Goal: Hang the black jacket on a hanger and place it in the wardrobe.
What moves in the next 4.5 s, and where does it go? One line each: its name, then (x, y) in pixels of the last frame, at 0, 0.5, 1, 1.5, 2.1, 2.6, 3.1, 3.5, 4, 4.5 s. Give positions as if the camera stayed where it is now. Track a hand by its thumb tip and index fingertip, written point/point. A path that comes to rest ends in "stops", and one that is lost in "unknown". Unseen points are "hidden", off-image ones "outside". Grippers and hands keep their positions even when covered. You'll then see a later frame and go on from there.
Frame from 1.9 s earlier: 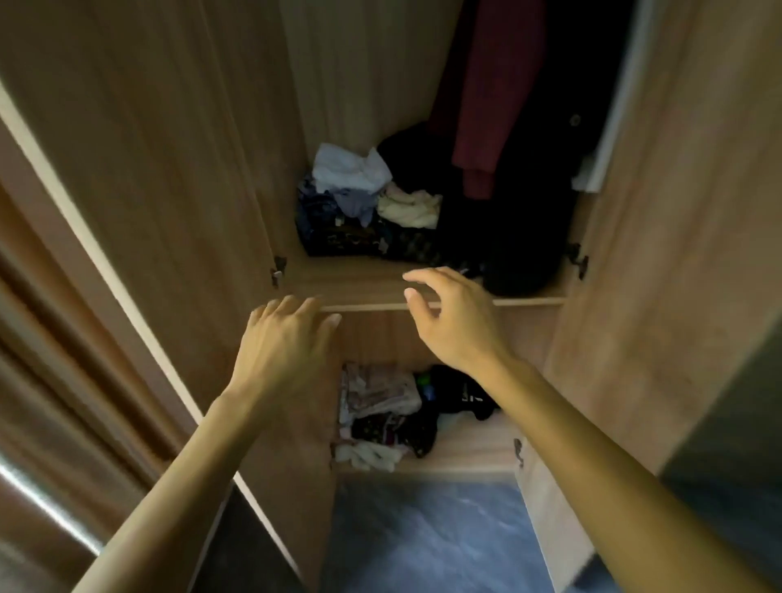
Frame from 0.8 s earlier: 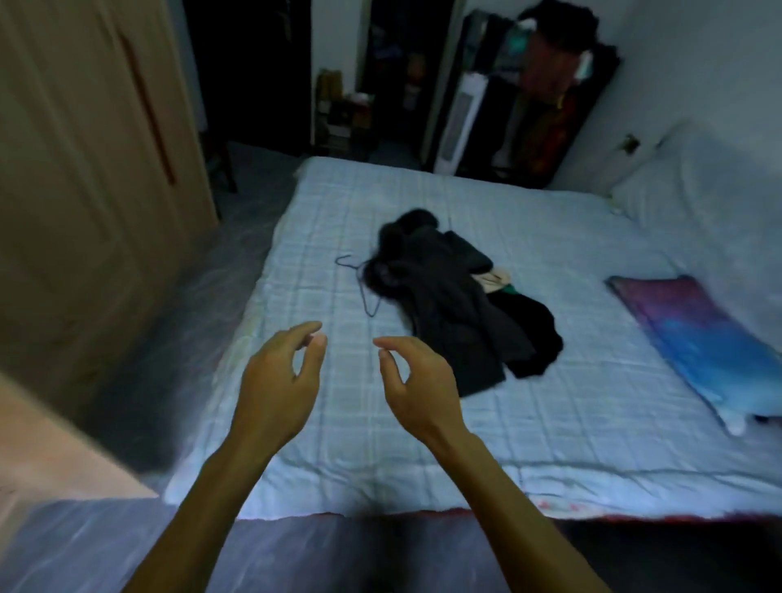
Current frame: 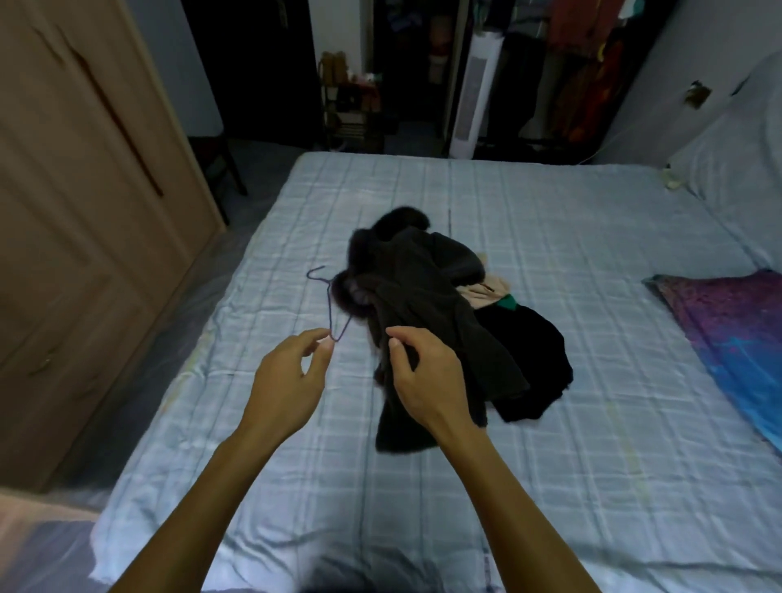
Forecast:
purple clothes hanger: (332, 295) (332, 295) (332, 295) (335, 289) (317, 247) (375, 231) (375, 270) (386, 276) (396, 259) (436, 229)
black fur-collared jacket: (425, 318) (425, 318) (425, 318) (425, 318) (425, 318) (425, 318) (432, 321) (421, 320) (392, 309) (405, 324)
left hand: (328, 339)/(330, 328) (335, 277)/(336, 277) (329, 292)/(330, 299) (341, 314)/(334, 319) (330, 276)/(336, 285) (369, 289)/(367, 285) (364, 291)/(356, 309) (351, 284)/(346, 295) (325, 263)/(322, 270) (407, 243)/(404, 247)
right hand: (394, 340)/(387, 327) (369, 282)/(366, 278) (355, 281)/(354, 279) (354, 301)/(351, 299) (350, 272)/(352, 266) (354, 238)/(369, 227) (381, 251)/(378, 268) (387, 255)/(393, 268) (396, 235)/(401, 251) (441, 201)/(444, 227)

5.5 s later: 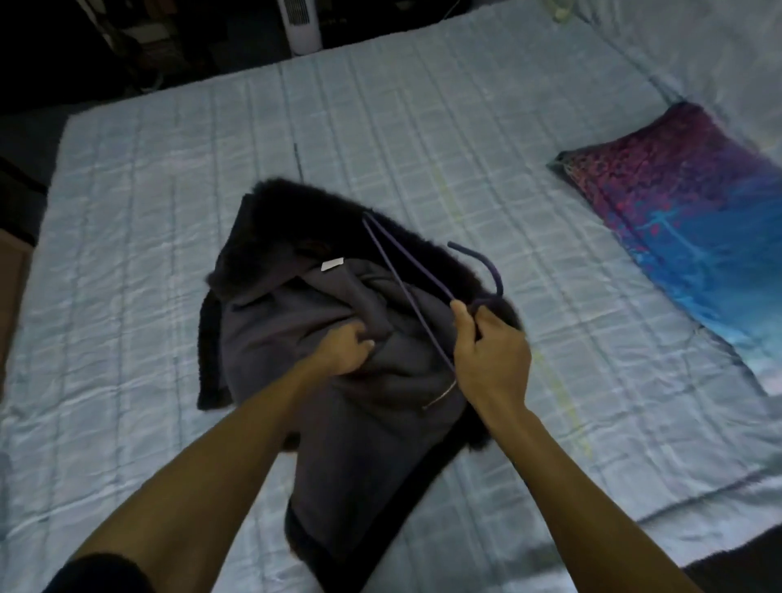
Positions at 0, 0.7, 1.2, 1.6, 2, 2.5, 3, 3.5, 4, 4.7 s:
purple clothes hanger: (442, 320) (352, 294) (331, 275) (337, 277) (334, 251) (403, 265) (421, 261) (402, 219) outside hidden
black fur-collared jacket: (360, 361) (351, 341) (324, 320) (317, 334) (332, 334) (367, 330) (362, 332) (362, 310) (283, 230) (262, 126)
left hand: (373, 340)/(365, 329) (275, 250)/(257, 250) (254, 158)/(267, 163) (301, 268)/(294, 252) (319, 222)/(322, 178) (369, 230)/(370, 195) (407, 238)/(391, 208) (371, 177)/(350, 178) outside unknown
right hand: (460, 301)/(461, 330) (363, 278)/(371, 298) (345, 241)/(347, 271) (338, 239)/(336, 264) (337, 222)/(342, 266) (456, 306)/(452, 315) (457, 326)/(507, 307) (506, 267)/(515, 265) outside unknown

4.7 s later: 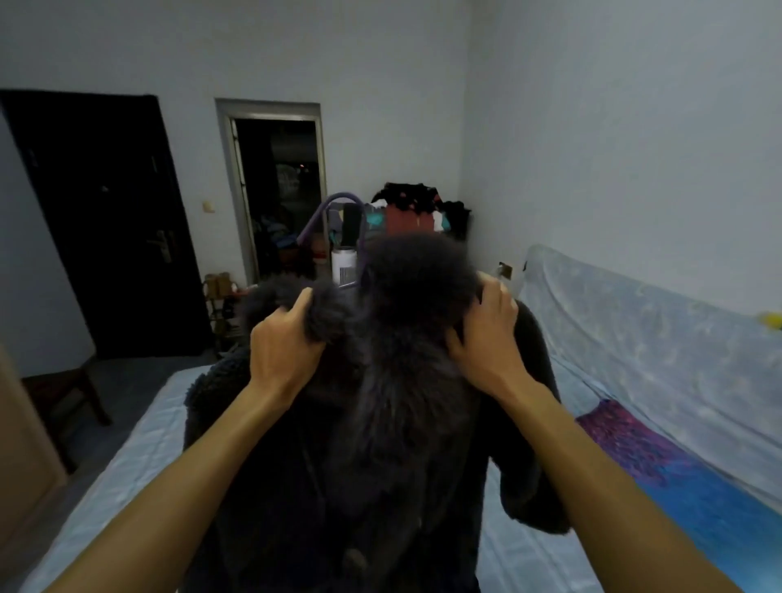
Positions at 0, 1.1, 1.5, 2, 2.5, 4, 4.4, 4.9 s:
purple clothes hanger: (352, 275) (336, 326) (235, 243) (116, 312) outside hidden hidden hidden
black fur-collared jacket: (373, 422) (341, 484) (282, 462) (246, 500) (105, 525) hidden hidden hidden
left hand: (324, 317)/(318, 288) (197, 388)/(224, 336) outside (107, 344)/(103, 294) outside unknown
right hand: (444, 313)/(446, 302) (426, 409)/(440, 401) (360, 359)/(357, 400) (274, 404)/(289, 443) (155, 373)/(185, 410) unknown

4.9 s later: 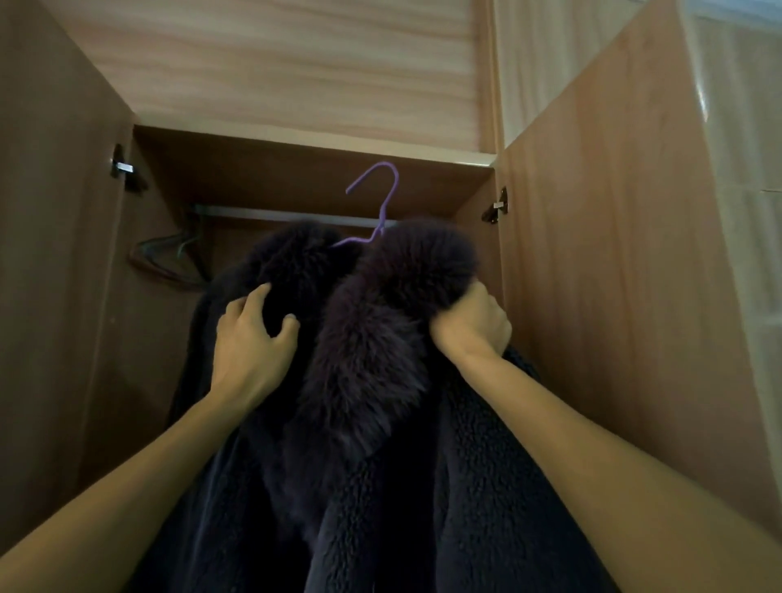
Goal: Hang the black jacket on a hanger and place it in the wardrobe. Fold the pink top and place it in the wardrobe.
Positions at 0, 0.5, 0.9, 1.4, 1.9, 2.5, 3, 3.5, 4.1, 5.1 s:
purple clothes hanger: (375, 235) (338, 231) (366, 228) (382, 229) (378, 235) (362, 253) hidden hidden hidden hidden
black fur-collared jacket: (367, 428) (359, 354) (387, 323) (411, 310) (398, 305) (403, 370) (403, 370) (403, 370) (403, 370) hidden
left hand: (293, 310)/(264, 277) (298, 278)/(286, 259) (323, 269)/(320, 257) (346, 273)/(346, 267) (356, 284)/(357, 278) (324, 326)/(325, 325) (292, 408)/(297, 408) (278, 488)/(281, 484) outside unknown
right hand: (441, 293)/(450, 301) (383, 255)/(387, 268) (399, 253)/(399, 262) (421, 248)/(422, 251) (401, 259)/(398, 266) (369, 289)/(368, 255) (297, 415)/(299, 405) (297, 492)/(304, 475) outside unknown

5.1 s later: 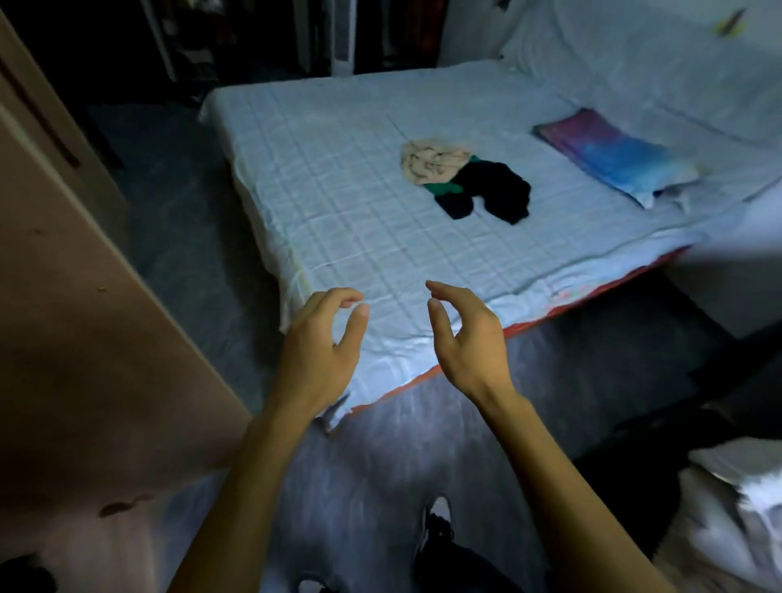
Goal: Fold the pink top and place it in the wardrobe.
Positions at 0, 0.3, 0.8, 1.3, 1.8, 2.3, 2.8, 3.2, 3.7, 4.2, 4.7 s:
pale pink long-sleeved top: (434, 161) (434, 161) (434, 161) (434, 161) (434, 161) (434, 161) (434, 161) (436, 151) (468, 111) (535, 79) (558, 129)
left hand: (365, 305)/(362, 301) (498, 288)/(494, 283) (613, 240)/(601, 237) (586, 163)/(578, 165) (563, 143)/(555, 147) (509, 130)/(504, 134) (456, 159)/(451, 153) (455, 143)/(450, 148) (471, 59)/(470, 62) (556, 41)/(534, 56) (576, 52)/(580, 58)
right hand: (432, 301)/(427, 285) (552, 294)/(543, 279) (646, 254)/(633, 246) (617, 177)/(609, 174) (576, 150)/(568, 150) (518, 133)/(510, 135) (462, 151)/(458, 154) (458, 156)/(457, 153) (482, 76)/(491, 86) outside (576, 55)/(566, 63)

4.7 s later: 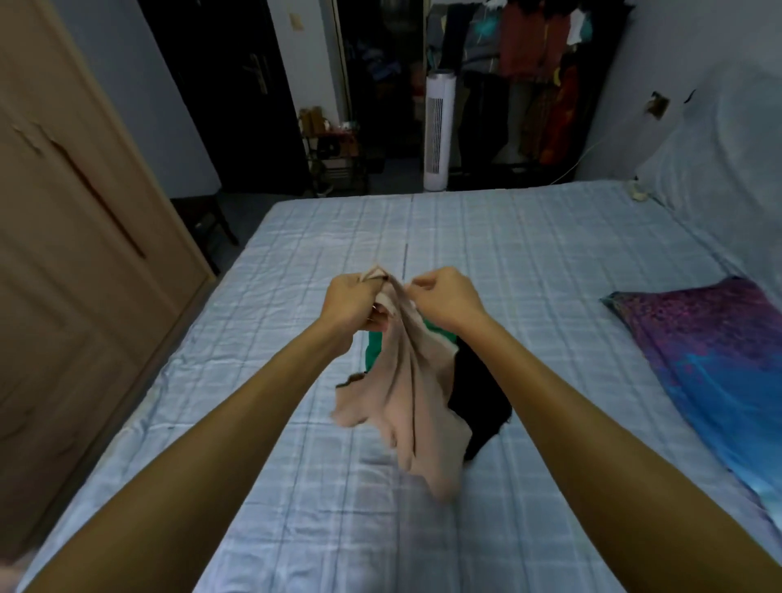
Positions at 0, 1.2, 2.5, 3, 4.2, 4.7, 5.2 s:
pale pink long-sleeved top: (407, 385) (266, 378) (179, 431) (324, 407) (360, 442) stops
left hand: (382, 285)/(390, 295) (63, 205)/(108, 243) outside/(40, 379) (262, 312)/(247, 331) (354, 414)/(348, 402) (315, 576)/(324, 535) outside/(293, 560)
right hand: (404, 284)/(410, 287) (341, 350)/(324, 351) (337, 233)/(347, 267) (368, 268)/(378, 291) (371, 406)/(367, 391) (403, 546)/(408, 504) outside/(416, 546)

